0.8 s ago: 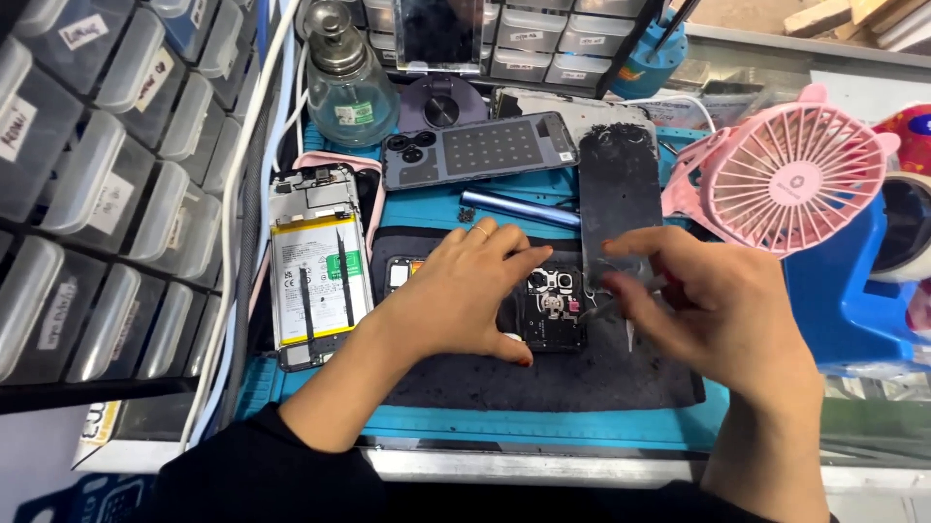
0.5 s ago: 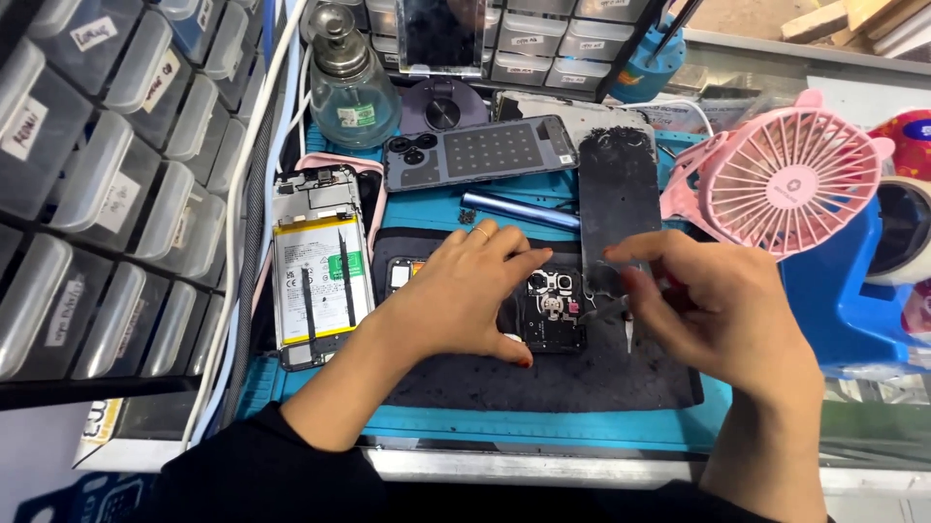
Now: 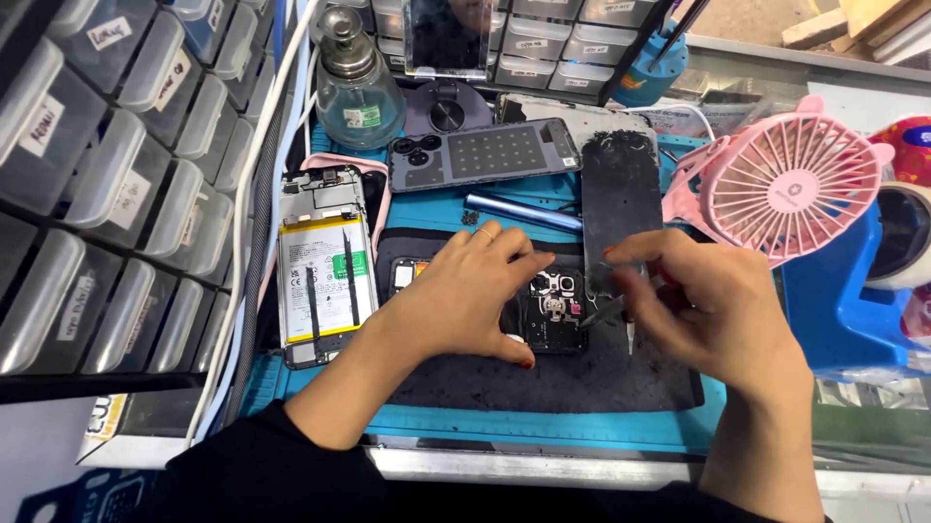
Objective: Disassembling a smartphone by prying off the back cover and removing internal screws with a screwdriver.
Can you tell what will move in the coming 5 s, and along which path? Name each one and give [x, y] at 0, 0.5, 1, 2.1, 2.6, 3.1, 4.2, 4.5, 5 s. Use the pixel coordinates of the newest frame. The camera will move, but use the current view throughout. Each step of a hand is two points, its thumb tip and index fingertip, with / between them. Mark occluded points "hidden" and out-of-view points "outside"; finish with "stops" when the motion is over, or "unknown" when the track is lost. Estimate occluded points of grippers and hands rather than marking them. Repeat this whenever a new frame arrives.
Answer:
small precision screwdriver with red cap: [640, 296] [645, 292] [674, 268] [654, 269] [655, 268] [653, 268] [658, 293] [657, 293] [653, 303]
left hand: [532, 366]/[548, 258] [542, 367]/[560, 261] [533, 251]/[519, 258] [461, 224]/[487, 212] [477, 217]/[494, 203] [519, 249]/[521, 231] [468, 227]/[478, 208] [481, 231]/[482, 208] [486, 233]/[480, 220]
right hand: [635, 283]/[614, 262] [638, 270]/[619, 248] [707, 226]/[693, 218] [642, 255]/[631, 227] [652, 254]/[642, 234] [652, 259]/[638, 243] [657, 281]/[622, 288] [653, 279]/[620, 286] [627, 289]/[609, 277]

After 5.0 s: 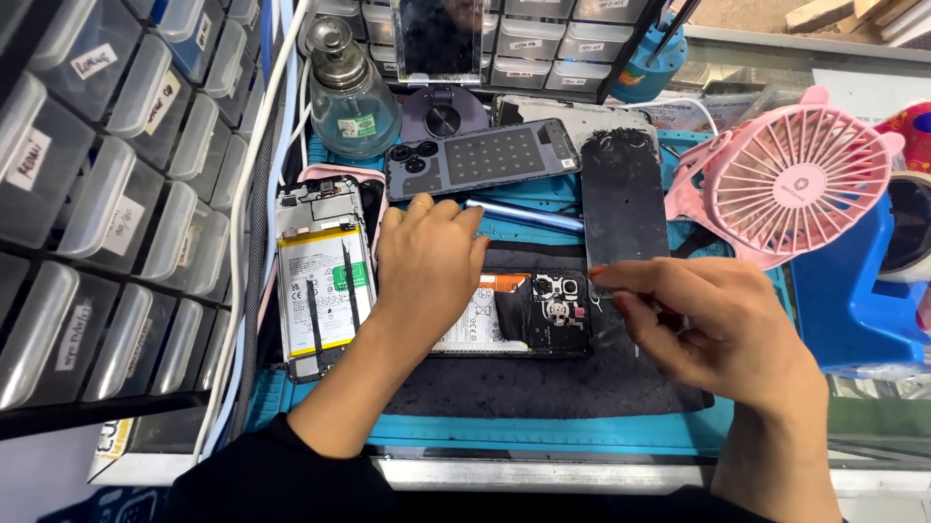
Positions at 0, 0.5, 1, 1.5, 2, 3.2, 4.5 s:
small precision screwdriver with red cap: [650, 311] [651, 319] [650, 316] [651, 311] [645, 289] [644, 301] [614, 331]
left hand: [482, 240]/[476, 226] [490, 238]/[472, 244] [495, 239]/[481, 238] [532, 284]/[535, 261] [544, 316]/[550, 290] [537, 313]/[531, 301] [490, 241]/[475, 251]
right hand: [624, 296]/[605, 285] [653, 315]/[609, 274] [648, 314]/[618, 285] [648, 304]/[619, 278] [659, 272]/[639, 239] [667, 283]/[632, 270] [622, 313]/[599, 315]

